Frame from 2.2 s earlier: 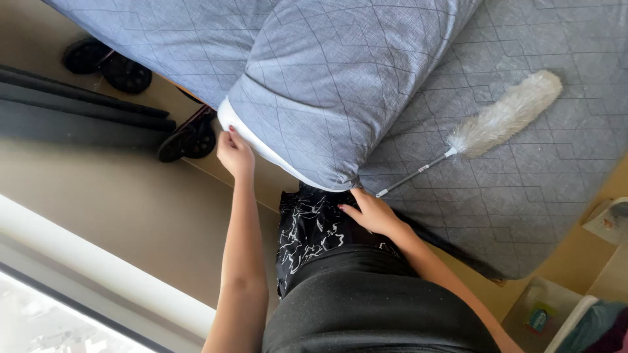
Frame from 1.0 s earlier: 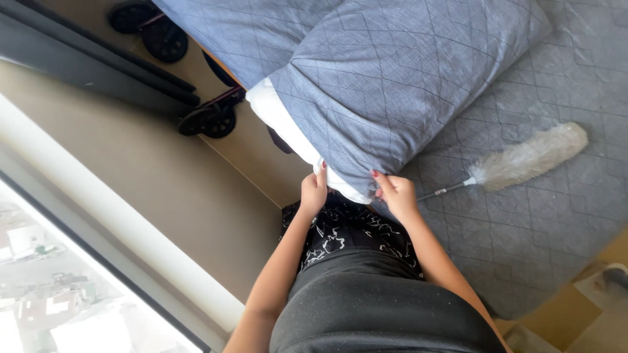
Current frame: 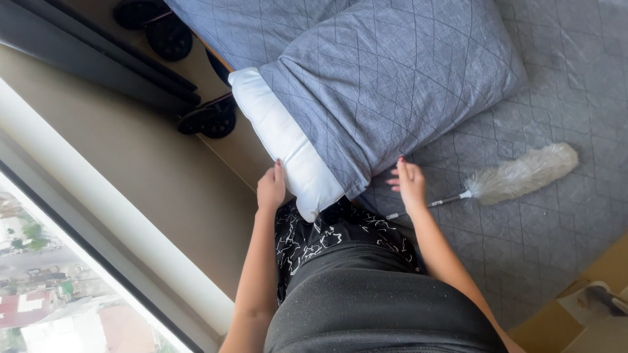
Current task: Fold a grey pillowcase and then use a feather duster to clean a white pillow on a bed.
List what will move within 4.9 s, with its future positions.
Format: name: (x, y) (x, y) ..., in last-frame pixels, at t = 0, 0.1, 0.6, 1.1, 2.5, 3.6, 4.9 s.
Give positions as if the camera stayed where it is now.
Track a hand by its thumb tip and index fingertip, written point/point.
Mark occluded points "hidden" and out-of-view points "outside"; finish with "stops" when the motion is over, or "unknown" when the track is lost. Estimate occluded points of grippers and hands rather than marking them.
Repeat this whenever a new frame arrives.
white pillow: (358, 103) (360, 104) (359, 109) (373, 93) (338, 75) (339, 82) (333, 121)
grey pillowcase: (392, 88) (393, 91) (387, 87) (404, 73) (373, 56) (381, 69) (392, 77)
left hand: (278, 162)/(282, 179) (267, 153)/(269, 162) (258, 132)/(233, 127) (248, 95)/(258, 116) (245, 122)/(252, 139) (271, 153)/(263, 179) (258, 54)/(258, 45)
right hand: (400, 162)/(398, 165) (409, 151)/(413, 150) (359, 89)/(363, 76) (307, 70)/(306, 58) (367, 73)/(364, 54) (395, 129)/(384, 139) (388, 48)/(385, 48)

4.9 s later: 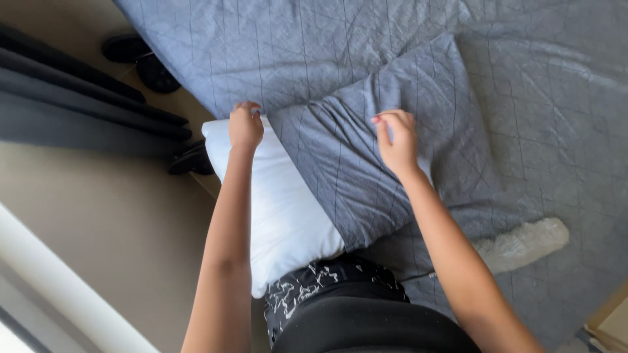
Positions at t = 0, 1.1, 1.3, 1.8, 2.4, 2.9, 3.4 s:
white pillow: (329, 176) (317, 184) (310, 187) (335, 143) (313, 133) (309, 128) (296, 159)
grey pillowcase: (388, 147) (414, 162) (412, 157) (394, 134) (368, 124) (364, 127) (362, 166)
left hand: (258, 112)/(258, 104) (300, 184)/(274, 176) (274, 163)/(249, 157) (297, 155)/(272, 132) (262, 200)/(277, 209) (229, 176)/(247, 190) (199, 207)/(220, 224)
right hand: (384, 121)/(381, 120) (464, 65)/(459, 68) (479, 64)/(479, 73) (414, 156)/(431, 142) (420, 179)/(412, 192) (434, 181)/(418, 201) (482, 213)/(471, 226)

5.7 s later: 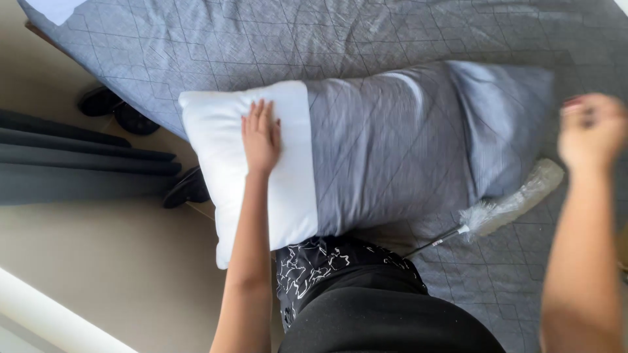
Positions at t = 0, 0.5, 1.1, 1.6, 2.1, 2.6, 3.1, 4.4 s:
white pillow: (319, 162) (329, 145) (314, 137) (298, 140) (308, 152) (319, 171) (317, 179) (290, 156)
grey pillowcase: (422, 142) (409, 134) (387, 130) (394, 129) (403, 142) (423, 155) (412, 166) (384, 142)
left hand: (275, 121)/(268, 102) (262, 197)/(240, 187) (244, 207)/(261, 219) (197, 197)/(220, 210) (206, 213)/(208, 226) (292, 106)/(291, 97) (285, 123)/(283, 134) (329, 194)/(300, 163)
right hand: (577, 111)/(576, 111) (382, 204)/(373, 216) (356, 197)/(349, 216) (415, 187)/(406, 200) (414, 213)/(413, 220) (362, 149)/(362, 142) (343, 119)/(344, 104) (420, 178)/(417, 182)

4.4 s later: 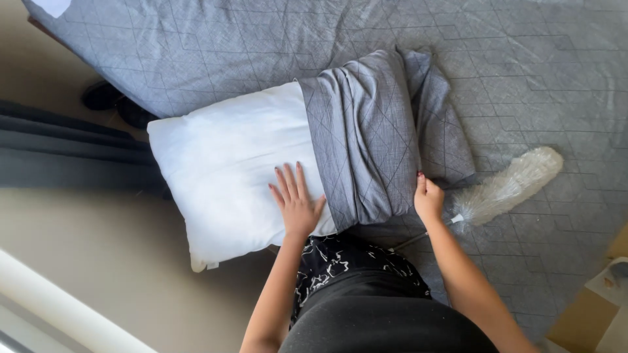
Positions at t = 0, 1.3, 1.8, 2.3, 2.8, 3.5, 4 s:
white pillow: (285, 159) (283, 166) (259, 175) (259, 201) (281, 211) (244, 148) (309, 150)
grey pillowcase: (383, 137) (373, 129) (359, 148) (433, 141) (431, 152) (430, 165) (454, 176)
left hand: (327, 196)/(295, 166) (313, 231)/(299, 202) (229, 208)/(236, 188) (240, 215)/(246, 209) (210, 200)/(209, 198) (45, 199)/(72, 169) (334, 172)/(339, 158)
right hand: (421, 174)/(418, 177) (405, 182)/(395, 183) (476, 156)/(463, 183) (596, 116)/(568, 134) unknown

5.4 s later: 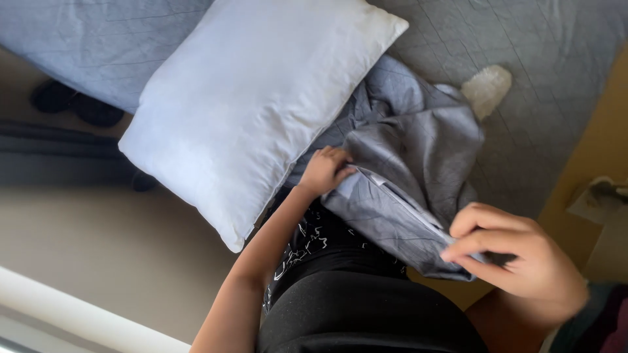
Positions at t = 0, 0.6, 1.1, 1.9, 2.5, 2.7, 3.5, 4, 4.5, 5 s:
grey pillowcase: (412, 167) (402, 160) (398, 165) (413, 156) (386, 183) (401, 174) (386, 170) (422, 119) (396, 170) (499, 128)
left hand: (350, 174)/(348, 162) (323, 195)/(330, 184) (316, 194)/(317, 177) (311, 142)/(320, 125) (295, 213)/(303, 210) (312, 172)/(326, 160) (321, 185)/(329, 179) (317, 181)/(318, 174) (326, 184)/(328, 175) (372, 46)/(381, 27)
right hand: (456, 254)/(448, 247) (478, 224)/(478, 203) (484, 213)/(483, 203) (544, 201)/(558, 174) (442, 279)/(430, 270) (467, 236)/(457, 220) (441, 244)/(429, 225) (470, 237)/(464, 229) (464, 240)/(453, 224) outside

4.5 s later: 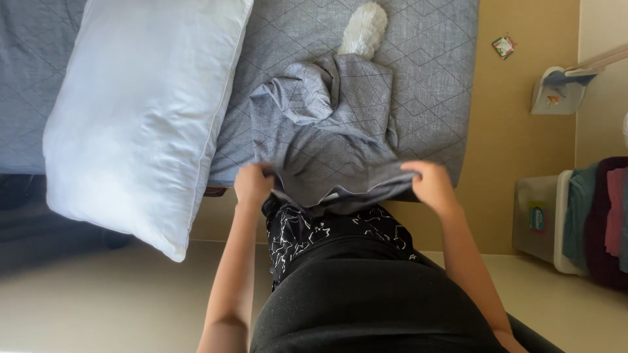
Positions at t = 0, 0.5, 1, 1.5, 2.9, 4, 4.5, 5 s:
grey pillowcase: (329, 137) (375, 62) (344, 133) (359, 139) (350, 199) (359, 169) (332, 124) (338, 167)
left hand: (268, 179)/(267, 169) (162, 41)/(156, 18) (276, 193)/(273, 188) (354, 192)/(354, 190) (405, 250)/(412, 232) (189, 170)/(202, 184) (108, 144)/(121, 120) (258, 211)/(247, 199)
right hand: (418, 178)/(403, 167) (595, 68)/(600, 49) (443, 190)/(452, 196) (355, 185)/(352, 172) (353, 181)/(346, 168) (541, 127)/(539, 119) (618, 80)/(608, 55) (424, 196)/(422, 191)

